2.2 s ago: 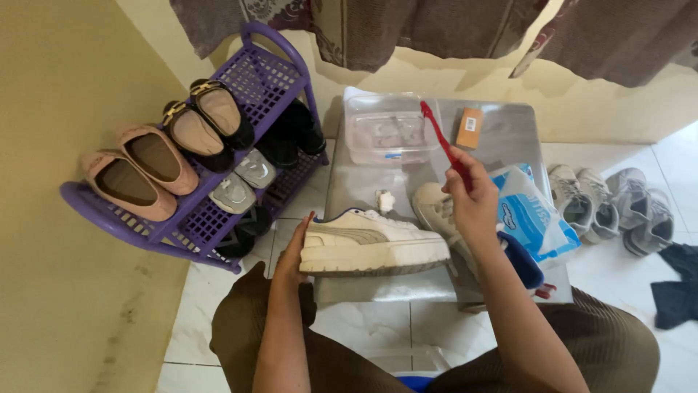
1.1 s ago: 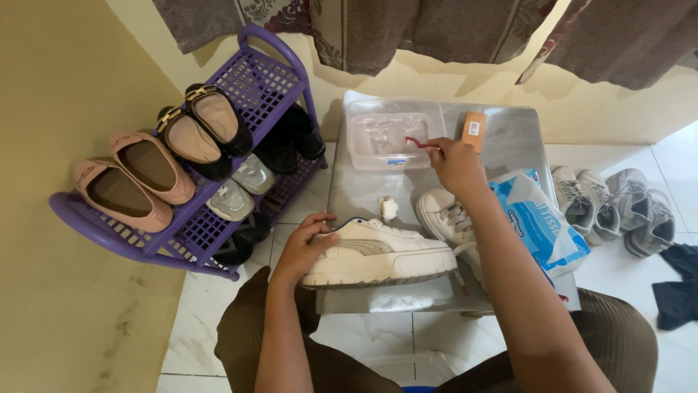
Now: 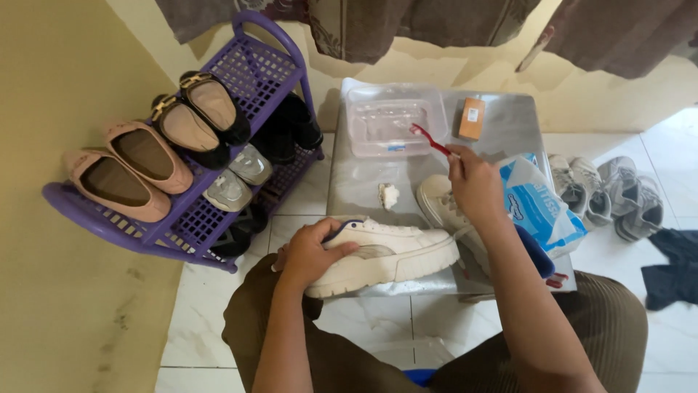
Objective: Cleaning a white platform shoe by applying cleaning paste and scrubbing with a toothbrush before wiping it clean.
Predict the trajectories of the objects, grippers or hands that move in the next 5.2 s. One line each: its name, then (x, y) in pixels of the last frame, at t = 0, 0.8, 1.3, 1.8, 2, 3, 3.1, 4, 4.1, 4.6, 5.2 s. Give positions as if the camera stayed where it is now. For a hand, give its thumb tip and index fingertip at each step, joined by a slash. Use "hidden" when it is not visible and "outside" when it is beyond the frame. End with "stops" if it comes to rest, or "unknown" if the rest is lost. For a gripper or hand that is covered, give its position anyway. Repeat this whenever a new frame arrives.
white platform sneaker: (380, 255) (350, 227) stops
red toothbrush: (441, 147) (450, 194) (433, 234) (407, 242) (420, 232) (422, 230) (421, 232) (402, 246) (426, 226) (425, 228) (411, 241)
left hand: (358, 246)/(342, 237) (312, 223)/(301, 231) (315, 224)/(306, 231) stops
right hand: (451, 159)/(446, 150) (479, 234)/(468, 212) (457, 266)/(450, 243) (432, 274)/(428, 269) (439, 264)/(436, 247) (440, 264)/(438, 248) (438, 266)/(435, 253) (425, 277)/(424, 274) (444, 259)/(439, 249) (437, 254)/(436, 245) (429, 267)/(424, 257)

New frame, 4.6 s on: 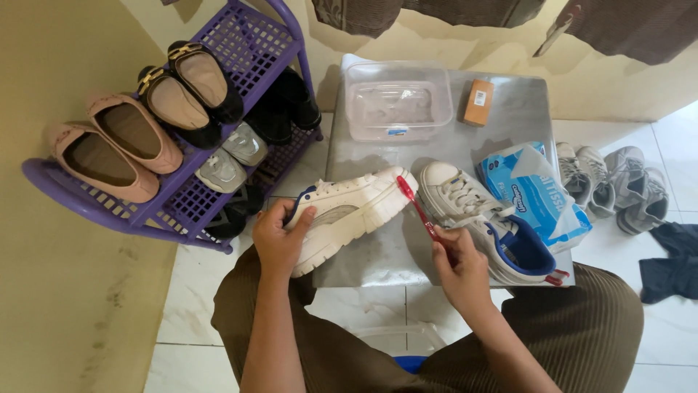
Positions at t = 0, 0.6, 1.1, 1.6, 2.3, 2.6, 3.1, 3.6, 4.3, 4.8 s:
red toothbrush: (424, 217) (409, 230) (432, 212) (417, 222) (421, 216) (413, 222) (391, 236) (413, 219) (404, 227) (427, 216)
right hand: (435, 244)/(435, 235) (426, 257)/(421, 247) (445, 238)/(443, 238) (429, 250)/(426, 252) (429, 241)/(427, 240) (427, 248)/(423, 246) (410, 263)/(403, 253) (427, 245)/(427, 231) (420, 252)/(417, 253) (435, 242)/(434, 240)

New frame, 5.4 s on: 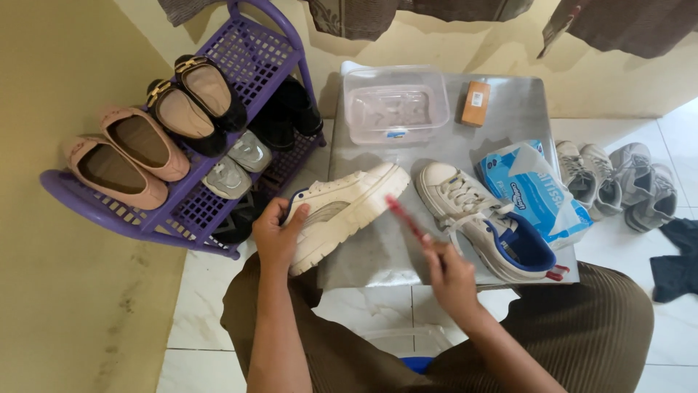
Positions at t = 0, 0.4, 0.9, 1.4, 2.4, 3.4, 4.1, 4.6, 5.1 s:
red toothbrush: (416, 229) (416, 231) (399, 244) (421, 224) (413, 228) (410, 228) (407, 233) (425, 222) (423, 225)
left hand: (305, 205)/(294, 217) (305, 206)/(294, 215) (306, 206)/(298, 215) (308, 206)/(298, 215) (309, 208)/(299, 216) (320, 207)/(304, 210) (319, 208)/(307, 214) (323, 211)/(312, 216) (320, 210)/(307, 220)
right hand: (427, 253)/(427, 254) (425, 255)/(426, 250) (413, 267)/(413, 269) (428, 249)/(428, 242) (426, 252)/(427, 253) (418, 248)/(417, 248) (413, 251)/(413, 252) (436, 245)/(433, 243) (434, 251)/(433, 248)

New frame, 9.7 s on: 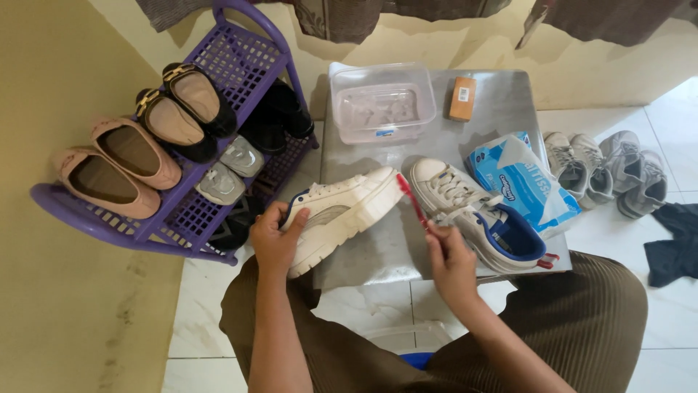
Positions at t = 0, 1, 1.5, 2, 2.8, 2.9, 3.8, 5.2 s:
red toothbrush: (421, 213) (426, 211) (402, 228) (402, 232) (424, 216) (411, 223) (412, 221) (405, 227)
right hand: (427, 237)/(428, 236) (435, 234)/(436, 233) (414, 253)/(414, 256) (415, 256)/(415, 257) (435, 236)/(434, 234) (427, 250)/(424, 248) (426, 245)/(425, 244) (417, 251)/(416, 250)

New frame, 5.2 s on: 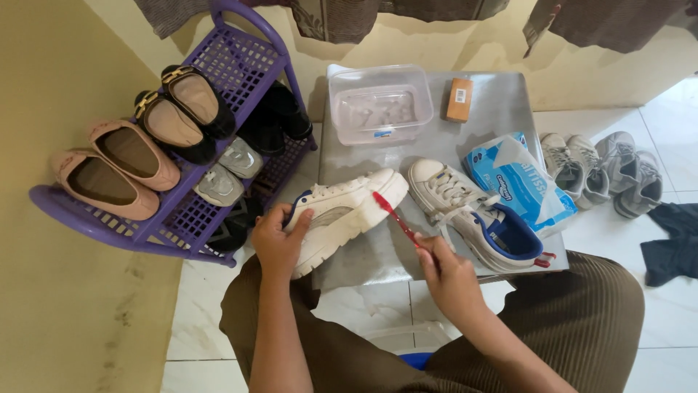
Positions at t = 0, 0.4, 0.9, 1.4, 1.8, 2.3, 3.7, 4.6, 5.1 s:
red toothbrush: (405, 227) (408, 222) (420, 210) (407, 222) (403, 223) (394, 228) (386, 226) stops
left hand: (311, 212)/(298, 219) (312, 212)/(298, 218) (314, 212)/(300, 218) (313, 210)/(299, 217) (312, 210)/(299, 217) (313, 211)/(298, 217) (302, 203)/(289, 214) stops
right hand: (416, 250)/(416, 250) (419, 246)/(422, 244) (432, 235)/(434, 233) (419, 248)/(417, 247) (416, 248)/(414, 246) (408, 254)/(408, 255) (397, 252)/(398, 254) (394, 251)/(396, 255) (387, 244)/(399, 256)

